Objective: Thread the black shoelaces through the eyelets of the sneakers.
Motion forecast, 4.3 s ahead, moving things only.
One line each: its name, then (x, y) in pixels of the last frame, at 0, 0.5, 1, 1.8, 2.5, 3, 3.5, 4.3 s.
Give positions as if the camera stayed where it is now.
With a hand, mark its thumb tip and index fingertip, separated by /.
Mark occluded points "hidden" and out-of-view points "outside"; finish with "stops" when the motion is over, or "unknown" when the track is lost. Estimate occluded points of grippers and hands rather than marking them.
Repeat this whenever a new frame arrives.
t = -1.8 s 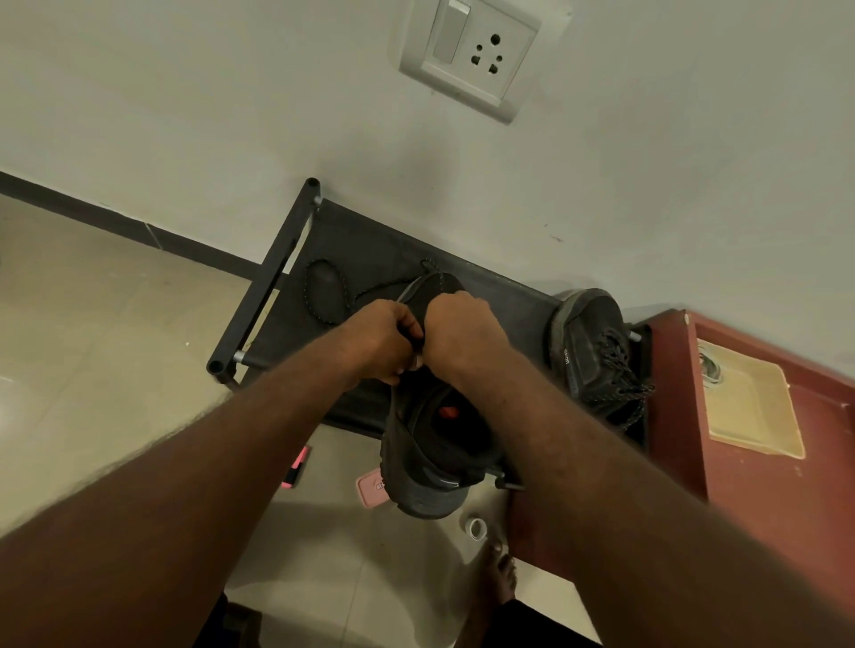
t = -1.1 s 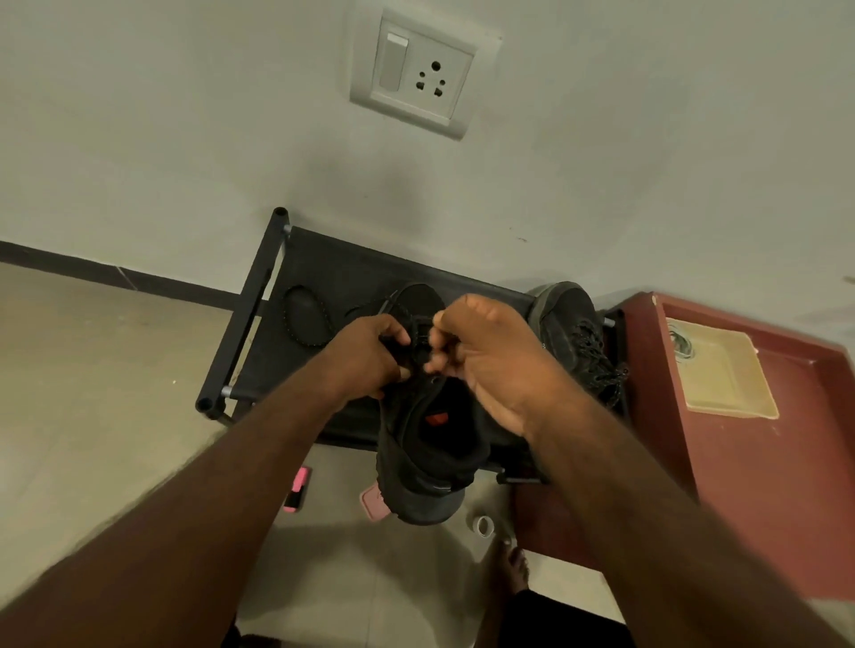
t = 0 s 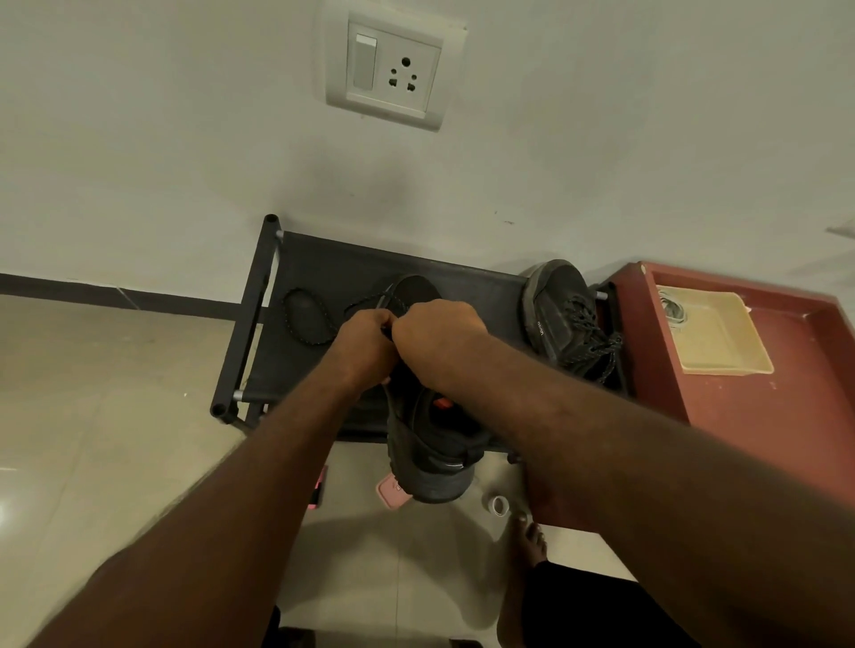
black sneaker: (427, 391) (429, 389) (430, 386) (430, 388) (451, 385) (451, 385) (451, 385) (443, 380)
black speckled shoelace: (394, 321) (425, 314) (433, 327) (446, 345) (451, 299) (495, 333) (449, 327) (444, 318)
left hand: (394, 340)/(402, 336) (417, 350)/(404, 336) (412, 346)/(399, 338) (391, 334)/(388, 350) (436, 251)/(452, 245) (518, 301)/(510, 298) (437, 268)/(422, 239) (454, 333)/(460, 338)
right hand: (416, 351)/(412, 339) (441, 285)/(441, 293) (450, 337)/(458, 338) (504, 300)/(539, 318) (434, 329)/(425, 328) (498, 300)/(476, 319) (491, 312)/(485, 326) (473, 318)/(466, 306)

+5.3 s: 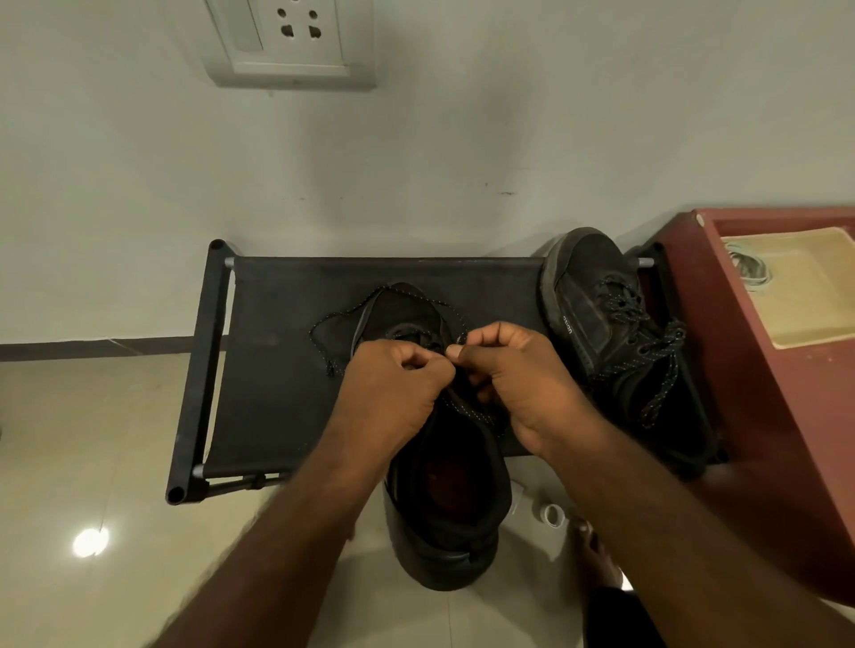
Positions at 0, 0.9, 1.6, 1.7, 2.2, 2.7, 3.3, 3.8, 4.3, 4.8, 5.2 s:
right hand: (445, 351)/(460, 346) (447, 348)/(451, 348) (450, 351)/(452, 350) (449, 350)/(451, 349) (446, 349)/(449, 347) (449, 352)/(452, 350) (445, 346)/(444, 348) (446, 345)/(446, 344) (448, 345)/(448, 346) (449, 350)/(449, 346) (440, 345)/(441, 354)

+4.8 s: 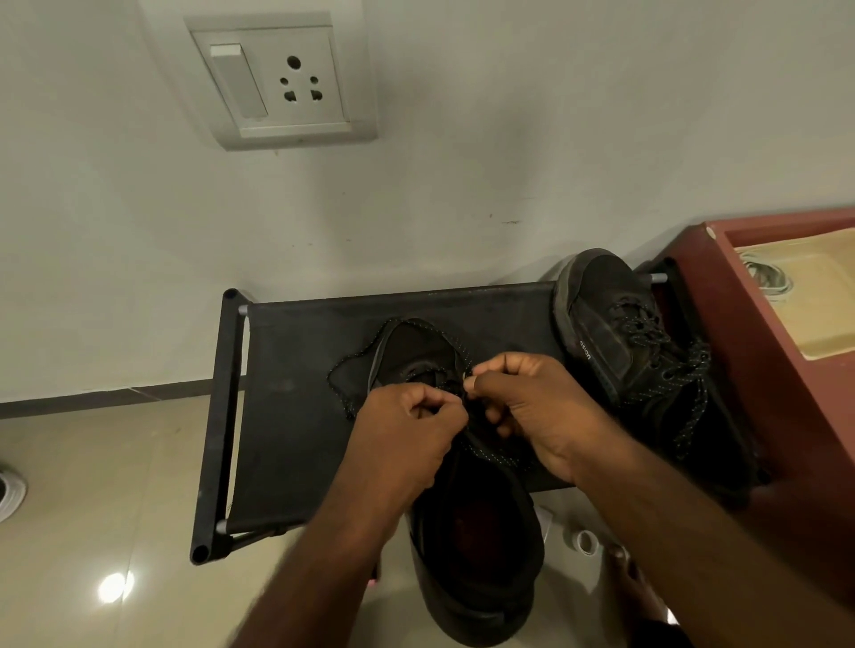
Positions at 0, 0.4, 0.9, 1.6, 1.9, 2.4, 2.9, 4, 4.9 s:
black speckled shoelace: (449, 370) (441, 370) (443, 376) (446, 384) (449, 387) (449, 388) (456, 390) (448, 388) (460, 387)
left hand: (462, 403)/(470, 407) (465, 402)/(477, 408) (459, 404)/(474, 406) (466, 427)/(458, 417) (467, 427)/(465, 417) (470, 427)/(469, 419) (470, 426)/(481, 420) (463, 421)/(471, 416) (480, 424)/(472, 397)
right hand: (467, 385)/(467, 381) (458, 382)/(459, 391) (463, 383)/(459, 385) (459, 386)/(458, 383) (463, 394)/(463, 390) (465, 397)/(465, 394) (472, 395)/(472, 392) (458, 387)/(470, 404) (486, 392)/(492, 416)

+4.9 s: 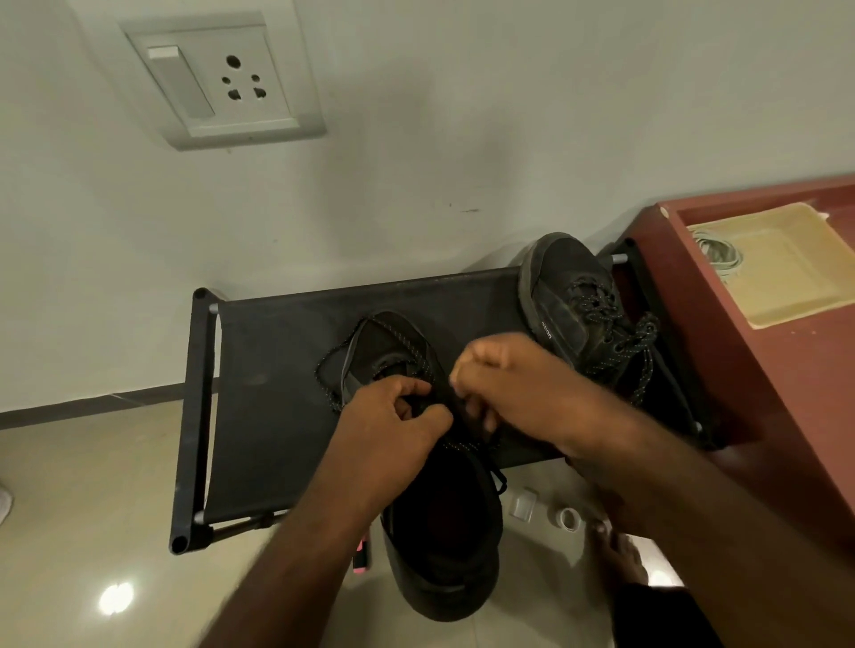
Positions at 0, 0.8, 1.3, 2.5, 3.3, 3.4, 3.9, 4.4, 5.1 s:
black speckled shoelace: (422, 370) (411, 371) (417, 375) (422, 370) (410, 390) (408, 392) (412, 399) (415, 404) (408, 405)
left hand: (443, 404)/(437, 380) (446, 404)/(439, 380) (438, 394)/(446, 387) (437, 394)/(447, 380) (358, 366)/(372, 372) (365, 383)/(377, 387) (393, 398)/(379, 392) (397, 408)/(392, 425) (374, 420)/(379, 401)
right hand: (448, 374)/(454, 396) (455, 333)/(457, 347) (440, 384)/(440, 393) (440, 363)/(439, 389) (441, 380)/(448, 386) (437, 393)/(444, 399) (442, 380)/(444, 396) (439, 389)/(449, 399) (446, 393)/(446, 392)

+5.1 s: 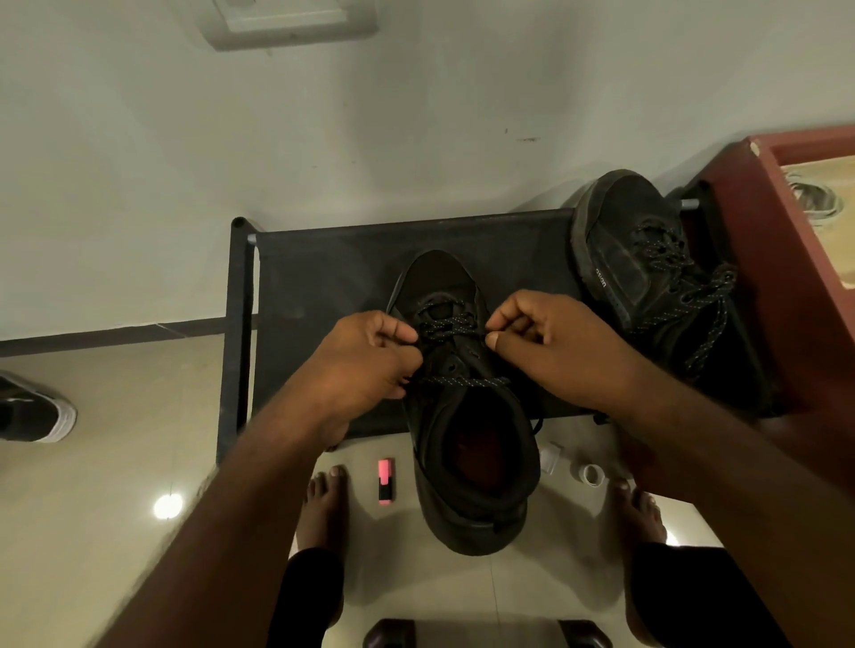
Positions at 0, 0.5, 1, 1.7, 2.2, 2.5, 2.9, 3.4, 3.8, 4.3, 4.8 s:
black speckled shoelace: (448, 347) (422, 342) (446, 330) (450, 330) (449, 330) (451, 329) (493, 475) hidden hidden hidden hidden
left hand: (412, 359)/(418, 341) (245, 288)/(257, 302) (438, 343)/(416, 352) (427, 338)/(431, 352) (427, 345)/(431, 362) (414, 322)/(421, 329) (137, 268)/(171, 193) unknown
right hand: (487, 337)/(488, 336) (483, 337)/(491, 343) (480, 334)/(490, 342) (491, 338)/(485, 344) (484, 334)/(477, 348) (488, 330)/(494, 343) (704, 282)/(671, 254) unknown

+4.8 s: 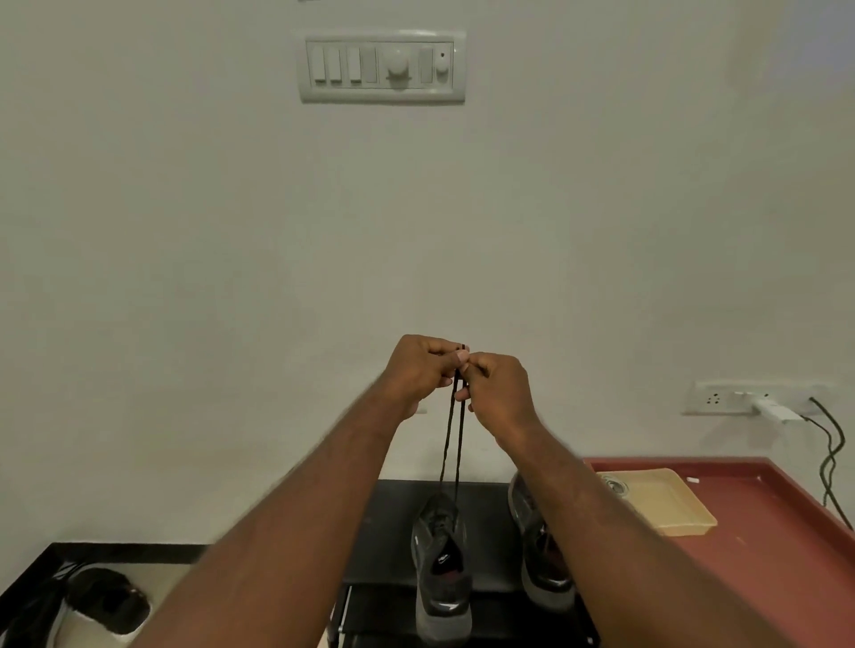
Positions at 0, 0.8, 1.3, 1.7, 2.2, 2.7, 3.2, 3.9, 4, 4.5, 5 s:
black sneaker: (441, 566) (441, 566) (441, 566) (441, 558) (434, 552) (435, 547) (441, 547) (446, 555) (447, 554) (446, 545) (447, 555)
black speckled shoelace: (453, 434) (441, 429) (437, 420) (440, 417) (439, 419) (439, 469) (440, 501) (440, 501) (440, 501) (447, 504) (442, 511)
left hand: (464, 357)/(466, 358) (451, 351)/(448, 358) (446, 321)/(446, 321) (448, 310)/(450, 311) (449, 309)/(450, 314) (351, 386)/(360, 371) (433, 543)/(425, 533) (447, 544)/(448, 532) (447, 542)/(448, 529) (456, 519)/(446, 535) (462, 538)/(445, 558)
right hand: (470, 362)/(455, 375) (471, 351)/(441, 346) (465, 356)/(461, 325) (448, 335)/(441, 330) (455, 328)/(444, 330) (480, 405)/(476, 406) (458, 548)/(463, 538) (458, 555)/(453, 541) (457, 556)/(454, 544) (473, 533)/(472, 527) (474, 528)/(468, 530)

